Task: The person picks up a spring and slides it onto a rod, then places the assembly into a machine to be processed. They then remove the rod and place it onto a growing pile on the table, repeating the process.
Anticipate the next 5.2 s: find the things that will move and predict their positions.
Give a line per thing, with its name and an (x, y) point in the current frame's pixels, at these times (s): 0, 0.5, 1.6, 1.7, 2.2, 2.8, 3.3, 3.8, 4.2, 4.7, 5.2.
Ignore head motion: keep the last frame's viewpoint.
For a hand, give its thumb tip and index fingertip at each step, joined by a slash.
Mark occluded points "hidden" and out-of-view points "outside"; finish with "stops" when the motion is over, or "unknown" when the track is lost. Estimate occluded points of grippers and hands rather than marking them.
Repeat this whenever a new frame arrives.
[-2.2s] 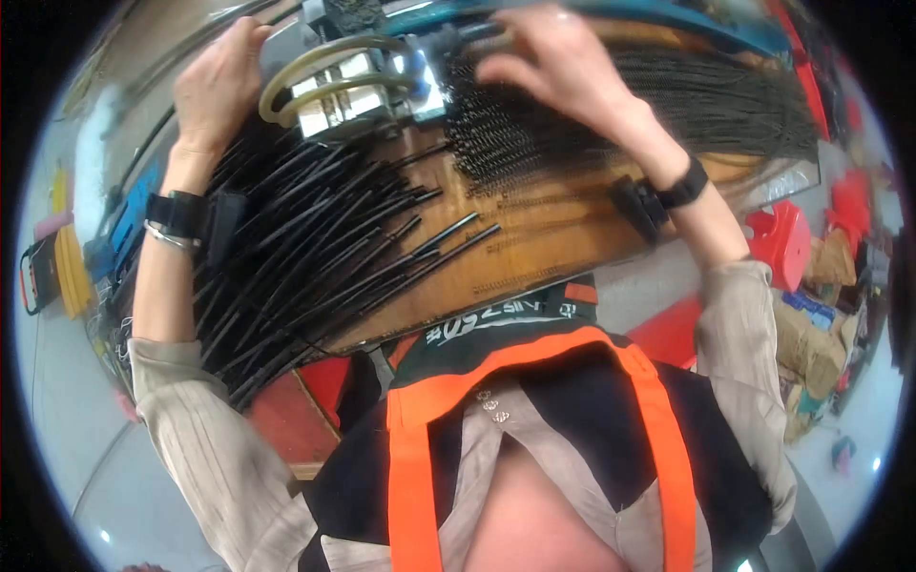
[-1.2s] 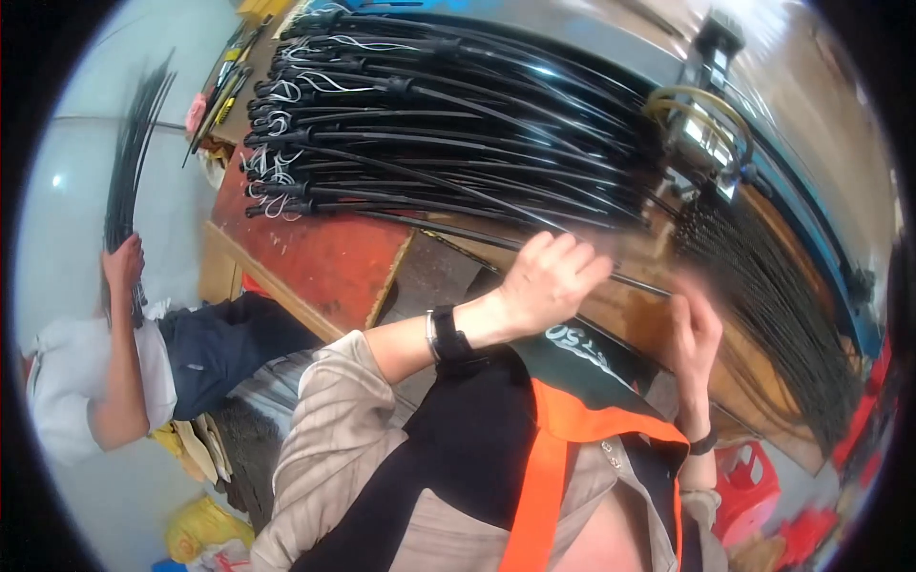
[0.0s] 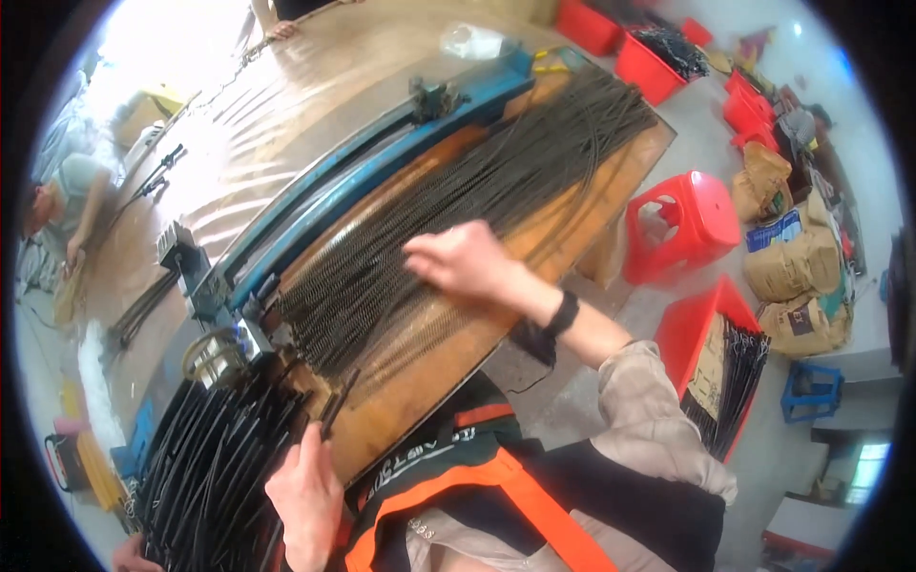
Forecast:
black rod with plastic fittings: (321, 432) (310, 423) (348, 436) (349, 437) (297, 428) (269, 442) (126, 382) (92, 402) (118, 423) (120, 414) (151, 367)
long coil spring: (429, 272) (406, 256) (493, 192) (485, 201) (418, 280) (371, 294) (335, 177) (131, 223) (95, 231) (186, 307) hidden
left hand: (328, 445)/(322, 423) (318, 430)/(314, 406) (353, 443)/(348, 425) (352, 441)/(350, 423) (299, 433)/(293, 408) (280, 419)/(276, 371) (121, 374)/(105, 348) (87, 423)/(74, 406) (112, 435)/(99, 420) (114, 428)/(101, 413) (173, 334)/(171, 324)
right hand: (392, 300)/(376, 267) (363, 295)/(351, 274) (508, 109)/(515, 105) (513, 107)/(520, 102) (395, 310)/(394, 308) (333, 331)/(316, 302) (376, 208)/(370, 196) (181, 279)/(179, 270) (180, 298)/(181, 289) (192, 302)/(194, 297) (389, 111)/(389, 108)

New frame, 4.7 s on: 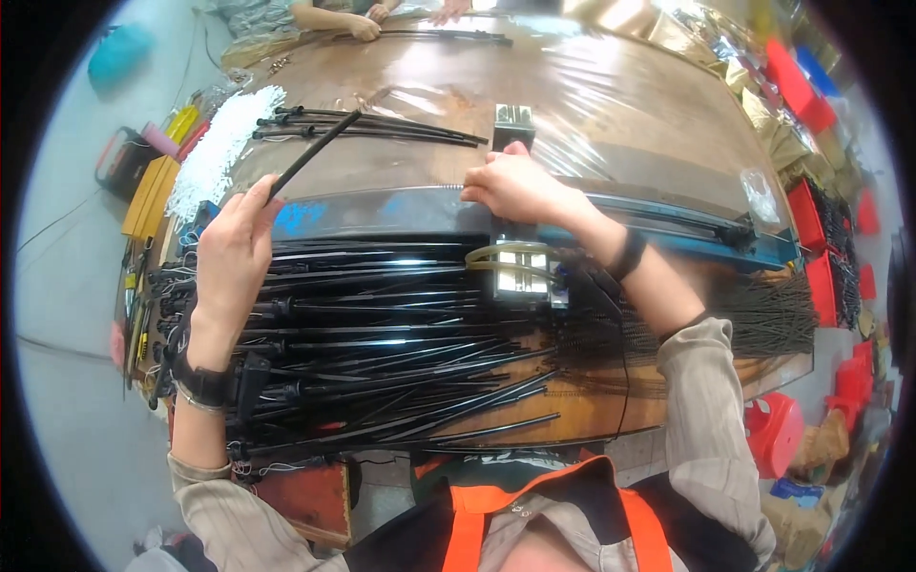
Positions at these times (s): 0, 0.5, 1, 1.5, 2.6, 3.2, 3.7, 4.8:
black rod with plastic fittings: (269, 194) (350, 192) (358, 198) (378, 191) (371, 140) hidden hidden hidden
black rod with plastic fittings: hidden hidden hidden hidden hidden (392, 429) (473, 384) (572, 248)
long coil spring: hidden hidden hidden hidden (651, 370) (620, 342) (633, 358) (699, 315)
left hand: (271, 205)/(270, 176) (432, 196)/(438, 186) (475, 188)/(459, 195) (459, 188)/(449, 191) (384, 156)/(388, 150) (490, 371)/(486, 364) (520, 379)/(514, 375) (582, 262)/(624, 257)
right hand: (472, 189)/(476, 187) (710, 217)/(710, 214) (704, 215)/(707, 214) (628, 275)/(627, 258) (583, 414)/(582, 396) (574, 349)/(560, 337) (577, 372)/(558, 343) (687, 305)/(685, 293)

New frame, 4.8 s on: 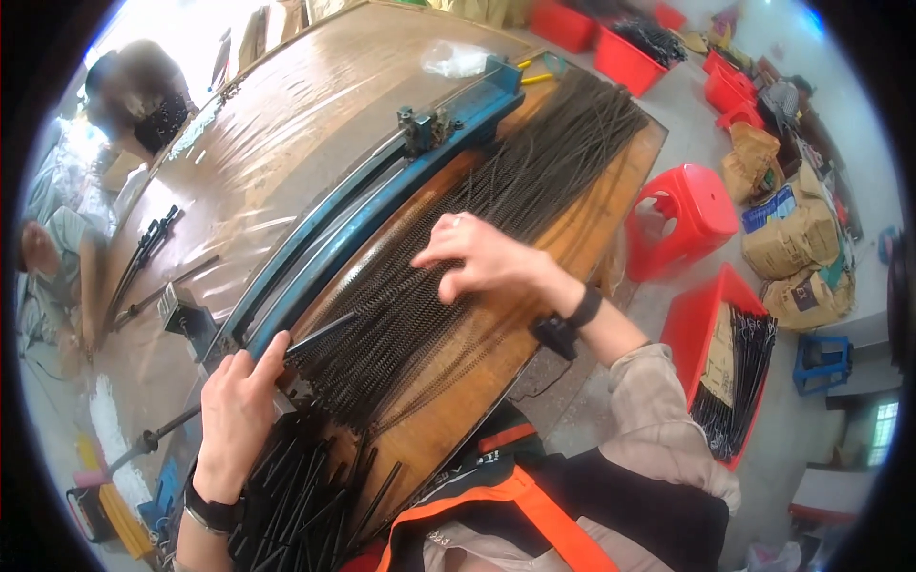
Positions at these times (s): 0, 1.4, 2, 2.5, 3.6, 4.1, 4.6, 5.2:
black rod with plastic fittings: (240, 383) (272, 412) (222, 405) (197, 487) (126, 509) (144, 493) (167, 433) (172, 438)
long coil spring: (451, 250) (498, 216) (410, 243) (318, 320) (125, 309) (175, 365) hidden hidden
left hand: (268, 370)/(286, 332) (298, 408)/(299, 367) (232, 412)/(228, 372) (208, 461)/(208, 424) (132, 514)/(119, 502) (151, 502)/(138, 490) (195, 390)/(192, 386) (202, 370)/(204, 373)
right hand: (424, 261)/(417, 249) (545, 126)/(535, 122) (404, 255)/(398, 252) (325, 332)/(319, 329) (188, 354)/(181, 346) (204, 359)/(205, 358) (386, 152)/(383, 147) (384, 155)/(384, 149)

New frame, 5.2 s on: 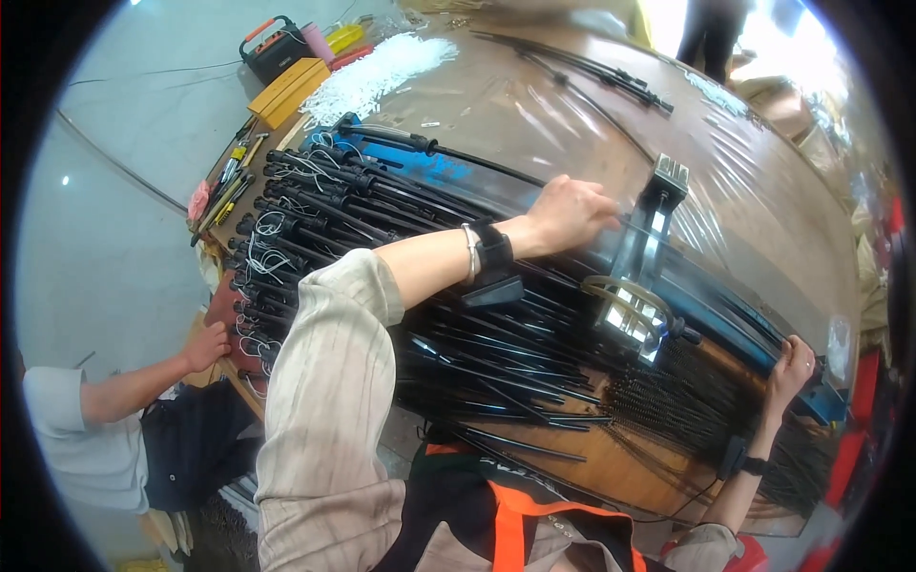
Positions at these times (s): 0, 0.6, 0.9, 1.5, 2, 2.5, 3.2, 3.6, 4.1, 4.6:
black rod with plastic fittings: (508, 172) (492, 171) (500, 176) (479, 96) hidden hidden hidden hidden hidden hidden
black rod with plastic fittings: hidden hidden hidden hidden hidden (431, 430) (416, 422) (423, 422) (640, 315) (684, 303)
long coil spring: hidden hidden hidden (683, 457) (680, 433) (664, 455) (662, 444) (665, 460) (735, 440) (768, 407)
left hand: (621, 222)/(609, 218) (611, 216)/(601, 212) (606, 219)/(593, 215) (549, 147)/(556, 141) (493, 380)/(494, 362) (494, 442)/(504, 418) (507, 429)/(513, 419) (504, 448)/(518, 436) (652, 335)/(681, 337) (699, 331)/(726, 335)
right hand: (789, 345)/(792, 343) (711, 368)/(719, 353) (688, 352)/(694, 335) (621, 438)/(628, 429) (631, 431)/(628, 422) (601, 444)/(604, 437) (618, 421)/(614, 410) (608, 446)/(600, 424) (730, 410)/(755, 400) (761, 394)/(771, 386)

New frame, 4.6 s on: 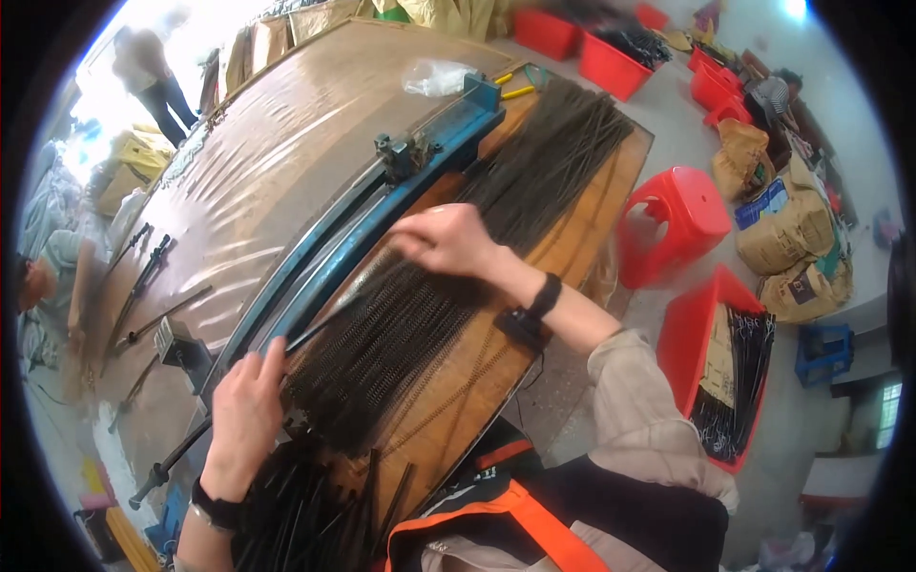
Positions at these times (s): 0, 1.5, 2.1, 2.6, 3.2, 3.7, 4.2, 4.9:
black rod with plastic fittings: (240, 396) (226, 459) (139, 530) (164, 516) (173, 475) (171, 483) (179, 457) hidden
long coil spring: (422, 229) (331, 341) (167, 317) (226, 328) hidden hidden hidden hidden
left hand: (273, 372)/(281, 339) (210, 481)/(202, 456) (142, 547)/(126, 535) (166, 530)/(154, 519) (204, 409)/(203, 414) (204, 411)/(201, 415) (200, 407)/(200, 414) (175, 407)/(173, 399)
right hand: (401, 242)/(396, 226) (296, 362)/(270, 355) (191, 398)/(188, 386) (235, 318)/(230, 323) (377, 177)/(376, 173) (349, 209)/(338, 200) (335, 334)/(315, 328) (367, 398)/(360, 372)

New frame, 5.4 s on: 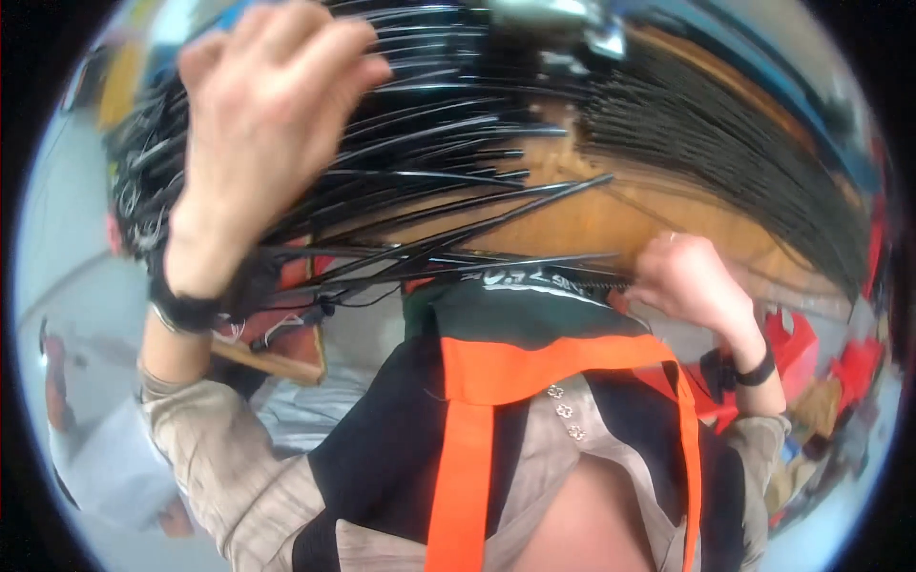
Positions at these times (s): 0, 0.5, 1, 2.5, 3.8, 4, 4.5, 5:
black rod with plastic fittings: (429, 243) (369, 257) (429, 209) (380, 231) outside outside hidden hidden
long coil spring: (687, 293) (610, 235) (702, 190) (728, 215) (732, 104) (769, 104) outside hidden
left hand: (352, 56)/(350, 28) (441, 241)/(439, 218) (419, 226)/(436, 189) (540, 233)/(522, 225) outside outside unknown
right hand: (637, 289)/(649, 278) (523, 249)/(506, 225) (597, 142)/(580, 126) (659, 199)/(637, 172) (740, 75)/(756, 60) (727, 63)/(743, 34) (728, 46)/(733, 26) outside

